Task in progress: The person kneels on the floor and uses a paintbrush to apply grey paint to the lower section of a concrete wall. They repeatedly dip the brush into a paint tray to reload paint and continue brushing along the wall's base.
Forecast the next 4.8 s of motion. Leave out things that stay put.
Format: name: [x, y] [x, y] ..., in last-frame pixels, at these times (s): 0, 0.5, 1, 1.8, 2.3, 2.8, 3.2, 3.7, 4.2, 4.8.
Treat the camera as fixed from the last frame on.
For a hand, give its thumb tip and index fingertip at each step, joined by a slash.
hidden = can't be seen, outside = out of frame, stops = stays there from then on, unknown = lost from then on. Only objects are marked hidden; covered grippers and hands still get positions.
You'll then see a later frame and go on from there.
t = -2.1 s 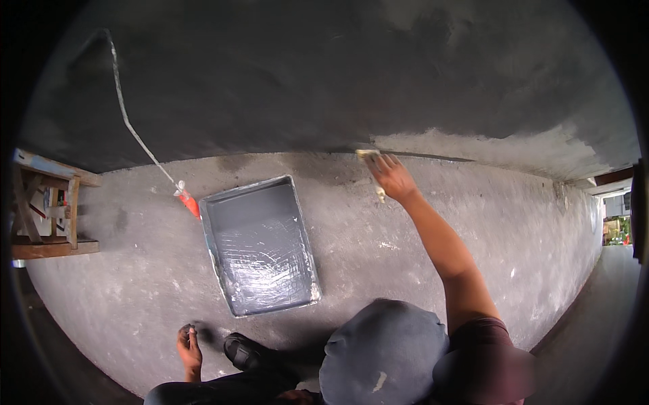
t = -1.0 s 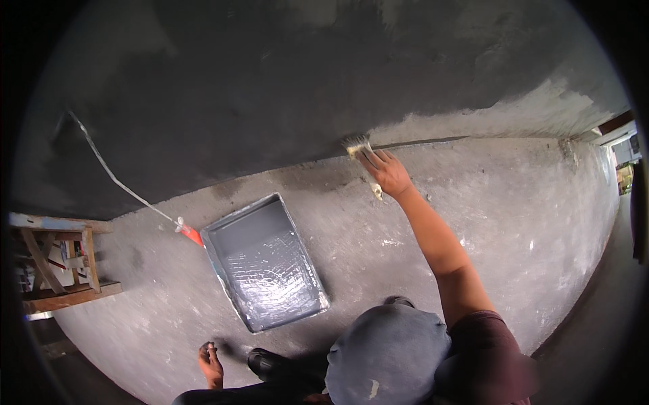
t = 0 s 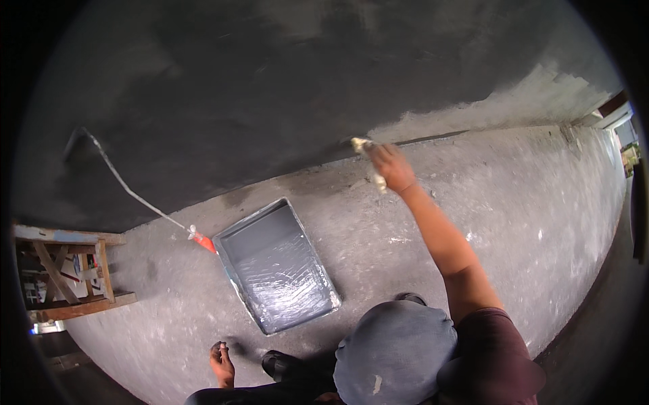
paintbrush with cream handle: [368, 159] [363, 171] [425, 193] [367, 237] [311, 243] [341, 277] [321, 260] [415, 198] [462, 156] [473, 140]
grey paint tray: [276, 267] [276, 267] [276, 267] [312, 270] stops
left hand: [221, 345]/[221, 343] [220, 349]/[221, 347] [230, 326]/[234, 322] [295, 336]/[300, 324] [269, 316]/[271, 309] [268, 321]/[271, 316] [262, 321]/[264, 315] [193, 288]/[199, 277] [185, 298]/[189, 284] [193, 304]/[197, 291]
right hand: [378, 166]/[367, 147] [381, 167]/[368, 150] [422, 193]/[426, 180] [360, 240]/[358, 228] [320, 252]/[303, 240] [344, 284]/[338, 277] [332, 267]/[313, 260] [421, 198]/[414, 196] [469, 154]/[466, 156] [479, 134]/[476, 138]

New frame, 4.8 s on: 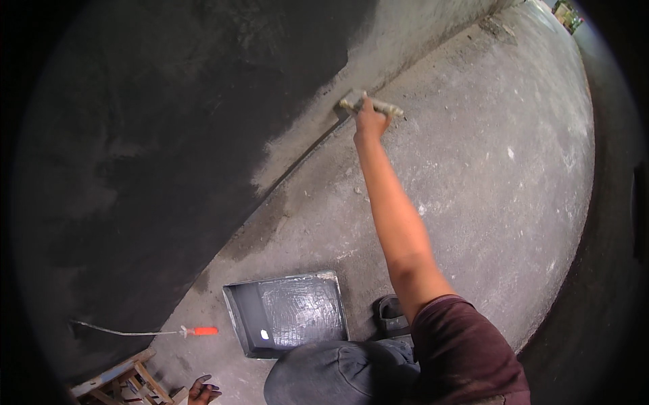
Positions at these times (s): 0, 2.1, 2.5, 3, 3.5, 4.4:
paintbrush with cream handle: [367, 104] [341, 91] [362, 132] [339, 121] [334, 119] [329, 117]
right hand: [369, 95]/[371, 100] [346, 82]/[344, 81] [352, 126]/[352, 131] [337, 117]/[337, 117] [333, 115]/[332, 115] [335, 113]/[335, 108]

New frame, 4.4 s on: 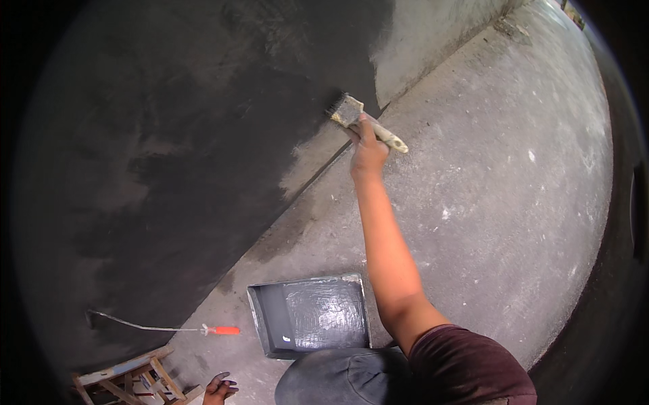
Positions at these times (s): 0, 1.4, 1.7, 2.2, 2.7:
paintbrush with cream handle: [363, 120] [371, 112] [337, 152] [386, 121] [379, 139]
right hand: [369, 117]/[368, 113] [364, 108]/[364, 110] [338, 142]/[338, 141] [390, 115]/[386, 113] [385, 131]/[383, 130]

